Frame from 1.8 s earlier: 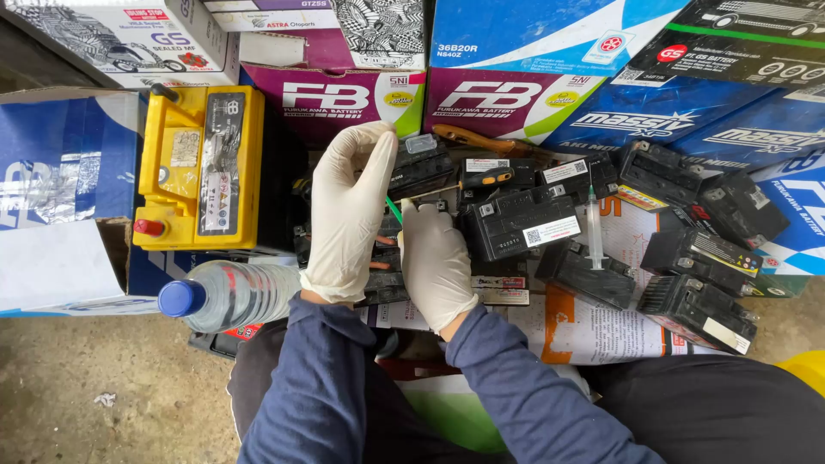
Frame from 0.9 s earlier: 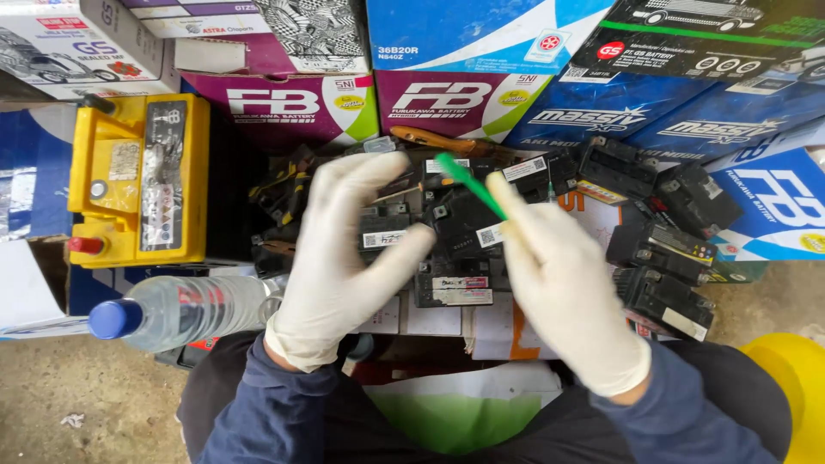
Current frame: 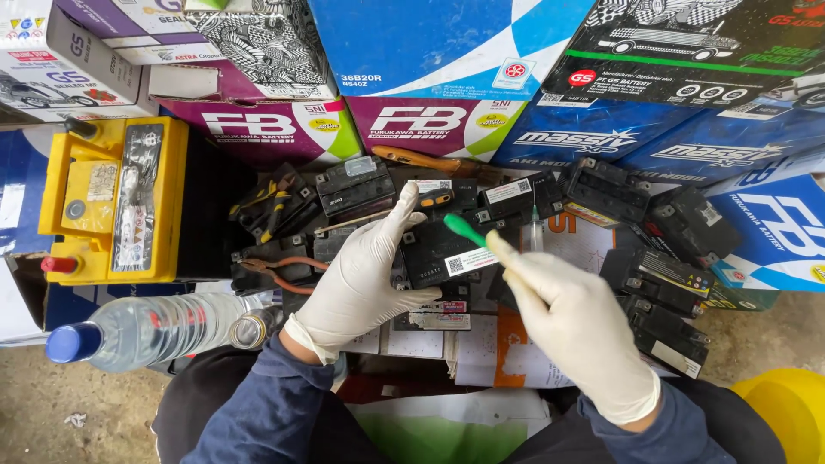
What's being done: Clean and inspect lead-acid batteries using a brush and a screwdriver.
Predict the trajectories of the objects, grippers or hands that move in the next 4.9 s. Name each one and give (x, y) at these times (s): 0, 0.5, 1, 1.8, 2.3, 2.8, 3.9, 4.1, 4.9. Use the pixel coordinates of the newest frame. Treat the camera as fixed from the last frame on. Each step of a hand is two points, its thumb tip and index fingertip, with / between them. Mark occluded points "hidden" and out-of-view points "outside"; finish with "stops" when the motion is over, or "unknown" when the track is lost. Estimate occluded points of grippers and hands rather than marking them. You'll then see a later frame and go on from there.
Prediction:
green toothbrush: (492, 246) (507, 232) (461, 255) (522, 250) (456, 287) (462, 258) (490, 244) (472, 280) (493, 277)
left hand: (437, 299)/(411, 183) (434, 302)/(407, 183) (432, 299)/(389, 179) (433, 301)/(396, 180) (435, 296)/(402, 179) (433, 301)/(395, 180) (432, 302)/(393, 179) (435, 299)/(396, 178) (436, 304)/(395, 188)
right hand: (511, 278)/(491, 233) (534, 257)/(510, 218) (477, 276)/(456, 238) (547, 277)/(520, 236) (478, 309)/(449, 273) (479, 284)/(456, 244) (507, 269)/(484, 232) (497, 302)/(467, 268) (520, 294)/(483, 266)

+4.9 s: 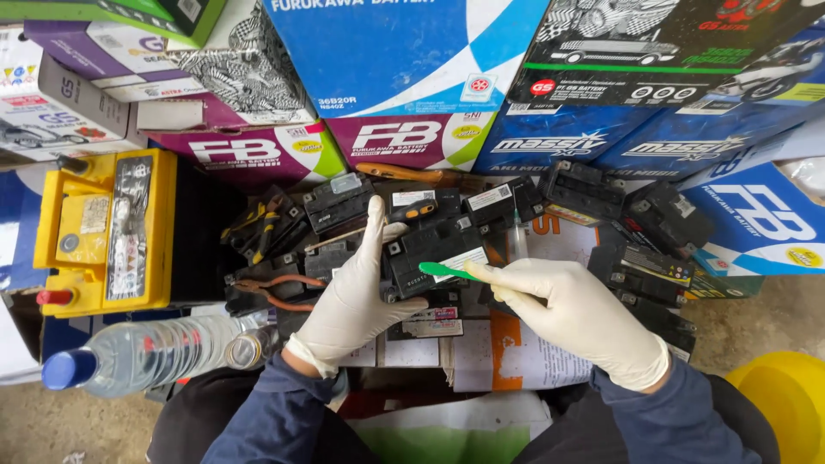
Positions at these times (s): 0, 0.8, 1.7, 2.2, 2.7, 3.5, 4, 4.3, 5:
green toothbrush: (474, 277) (477, 254) (502, 245) (503, 259) (500, 268) (481, 271) (458, 273) (458, 274) (458, 294)
small black battery with white QR label and red warning sticker: (436, 255) (407, 257) (438, 256) stops
left hand: (424, 309)/(375, 199) (413, 291)/(403, 212) (451, 294)/(440, 209) (453, 297)/(436, 196) (447, 297)/(425, 195) (450, 302)/(416, 189) (452, 296)/(412, 184) stops
right hand: (502, 292)/(464, 268) (497, 278)/(475, 244) (521, 259)/(493, 231) (520, 273)/(495, 242) (523, 278)/(489, 247) (512, 290)/(474, 259) (486, 299)/(454, 259) (485, 304)/(455, 261) (489, 315)/(451, 281)

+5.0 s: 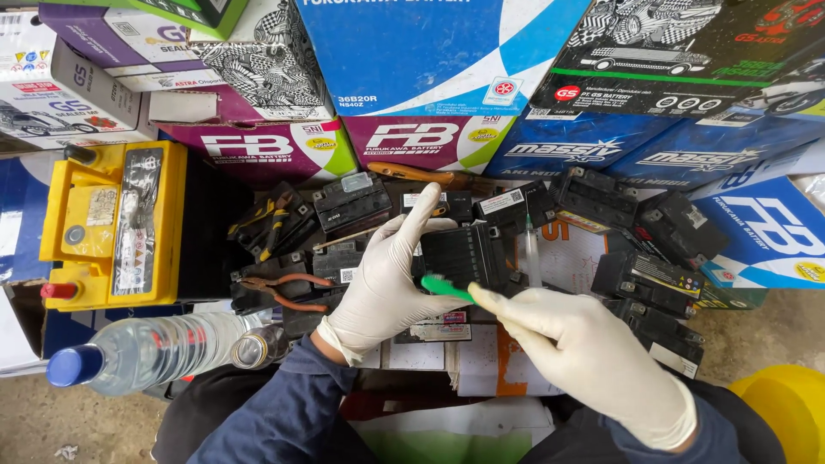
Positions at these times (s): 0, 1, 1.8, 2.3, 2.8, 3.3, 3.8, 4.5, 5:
green toothbrush: (476, 300) (531, 256) (525, 239) (493, 254) (481, 269) (467, 280) (566, 203) (481, 306) (449, 313)
small black battery with white QR label and red warning sticker: (460, 259) (457, 260) (462, 258) (457, 257) (457, 260) (470, 254) (458, 248) (426, 253) (413, 238)
left hand: (469, 299)/(436, 186) (467, 300)/(432, 186) (469, 297)/(436, 184) (471, 297)/(432, 184) (470, 298)/(444, 201) (462, 292)/(447, 222) (463, 282)/(444, 221) (379, 246)/(440, 247) (365, 231)/(424, 227)
right hand: (507, 323)/(470, 288) (559, 282)/(528, 241) (544, 265)/(521, 228) (515, 280)/(489, 240) (507, 296)/(478, 258) (497, 308)/(466, 268) (576, 236)/(577, 192) (492, 295)/(483, 299) (478, 318)/(449, 304)

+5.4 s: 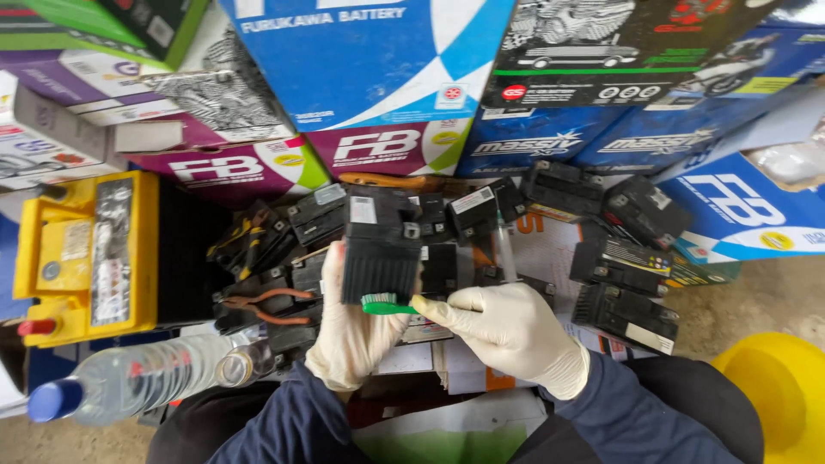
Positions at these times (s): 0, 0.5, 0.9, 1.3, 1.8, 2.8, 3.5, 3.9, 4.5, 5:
green toothbrush: (419, 309) (417, 311) (442, 279) (447, 268) (420, 303) (436, 280) (454, 264) (442, 274) (426, 292) (477, 231)
small black battery with white QR label and red warning sticker: (383, 247) (374, 253) (383, 254) (385, 255) (389, 256) (387, 261) (384, 265) (387, 262) (386, 257) (395, 262)
right hand: (449, 315)/(422, 298) (451, 307)/(421, 303) (466, 283)/(449, 270) (459, 281)/(459, 253) (444, 306)/(430, 294) (449, 286)/(452, 269) (470, 274)/(471, 252) (466, 279)/(457, 265) (443, 296)/(426, 279) (495, 246)/(489, 229)

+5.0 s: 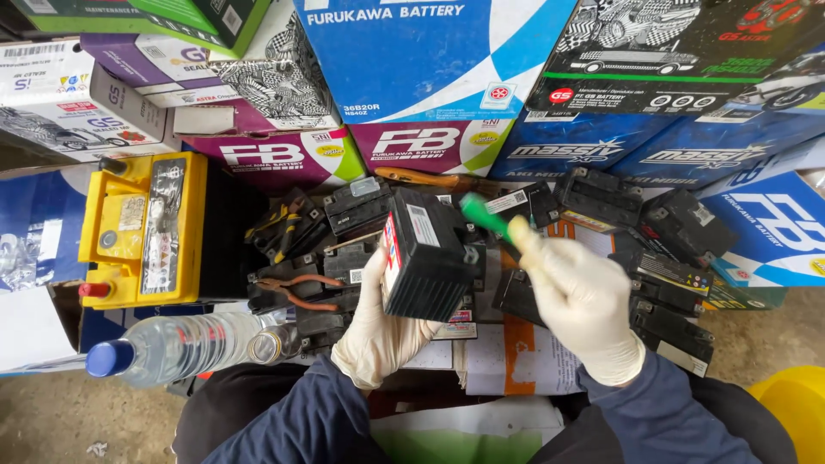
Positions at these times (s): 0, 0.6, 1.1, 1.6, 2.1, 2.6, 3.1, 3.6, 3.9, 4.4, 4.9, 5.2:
green toothbrush: (513, 233) (519, 228) (522, 241) (505, 253) (497, 259) (509, 266) (507, 260) (540, 252) (619, 196) (476, 291) (458, 311) (483, 317)
small black battery with white QR label and red warning sticker: (428, 258) (447, 306) (439, 305) (438, 291) (441, 279) (445, 288) (452, 291) (390, 239) (382, 250) (405, 265) (396, 264) (380, 261)
left hand: (385, 248)/(442, 232) (411, 294)/(438, 307) (403, 288)/(440, 296) (400, 284)/(427, 288) (410, 268)/(443, 267) (429, 283)/(451, 276) (451, 286)/(446, 255) (362, 236)/(389, 228) (343, 242)/(403, 229) (371, 254)/(419, 242) (373, 256)/(437, 236) (365, 246)/(412, 236)
right hand: (530, 249)/(527, 231) (538, 252)/(522, 221) (543, 262)/(527, 228) (526, 272)/(508, 242) (518, 277)/(495, 243) (533, 281)/(501, 249) (534, 282)/(505, 245) (569, 277)/(539, 239) (621, 212)/(613, 180) (498, 310)/(478, 276) (486, 327)/(463, 298) (506, 323)/(477, 297)

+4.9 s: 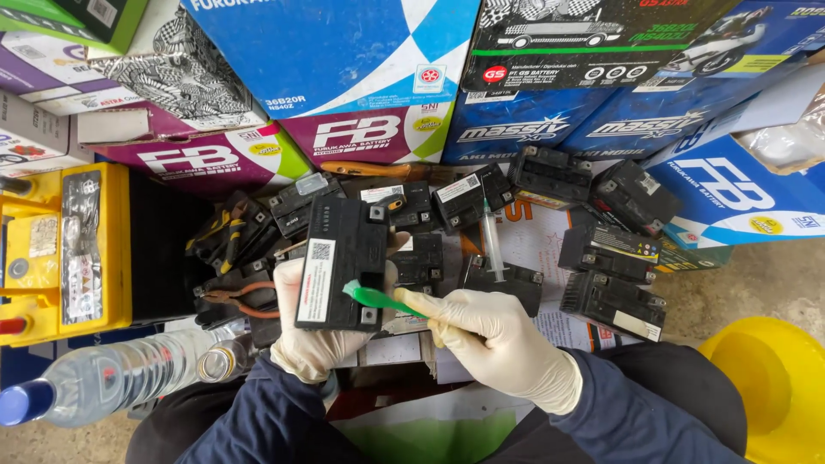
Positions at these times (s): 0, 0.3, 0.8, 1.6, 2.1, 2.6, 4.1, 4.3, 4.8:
green toothbrush: (406, 308) (432, 311) (427, 259) (443, 257) (474, 217) (436, 278) (504, 173) (564, 155) (527, 177)
small black battery with white QR label and red warning sticker: (342, 264) (323, 263) (365, 310) (368, 277) (395, 285) (421, 357) (398, 251) stops
left hand: (315, 258)/(383, 230) (306, 249)/(355, 233) (331, 273)/(394, 266) (331, 264)/(357, 275) (369, 275)/(415, 260) (400, 398)/(409, 326) (395, 293)/(383, 205) (401, 292)/(380, 205) (401, 272)/(387, 207)
right hand: (437, 321)/(409, 294) (457, 315)/(423, 292) (443, 278)/(424, 252) (463, 275)/(443, 238) (464, 298)/(445, 214) (447, 398)/(418, 281) (488, 200)/(478, 165) (571, 178)/(559, 155) (538, 188)/(531, 165)

